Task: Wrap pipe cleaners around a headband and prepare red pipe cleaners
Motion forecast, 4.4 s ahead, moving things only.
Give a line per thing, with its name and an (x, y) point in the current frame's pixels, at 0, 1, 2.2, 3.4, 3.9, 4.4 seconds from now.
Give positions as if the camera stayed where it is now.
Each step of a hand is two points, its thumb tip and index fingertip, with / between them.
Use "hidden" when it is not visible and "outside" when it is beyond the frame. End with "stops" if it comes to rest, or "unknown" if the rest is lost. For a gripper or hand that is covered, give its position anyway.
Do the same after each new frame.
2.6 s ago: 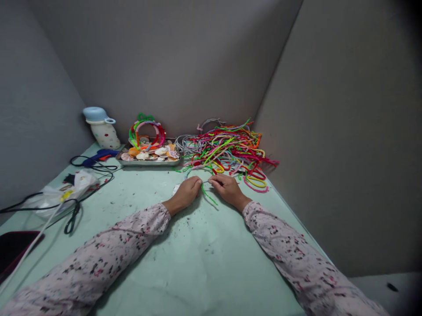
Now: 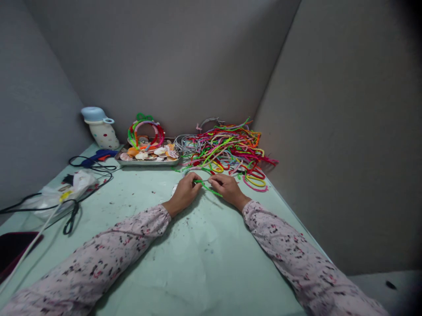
green pipe cleaner: (206, 188) (206, 182) (203, 180) stops

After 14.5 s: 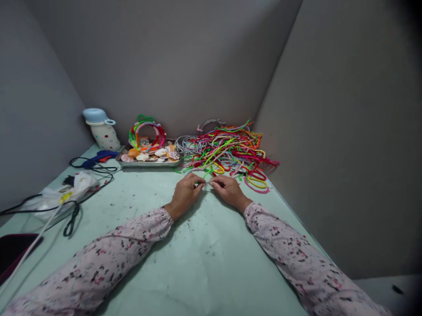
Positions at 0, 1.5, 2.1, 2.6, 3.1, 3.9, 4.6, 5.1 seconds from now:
green pipe cleaner: (204, 179) (205, 186) (200, 184) (205, 186) (205, 187) (206, 189) (207, 190) (208, 193)
left hand: (203, 184)/(206, 183) (201, 186)/(204, 186) (194, 172)/(194, 166) (202, 185)/(204, 185) stops

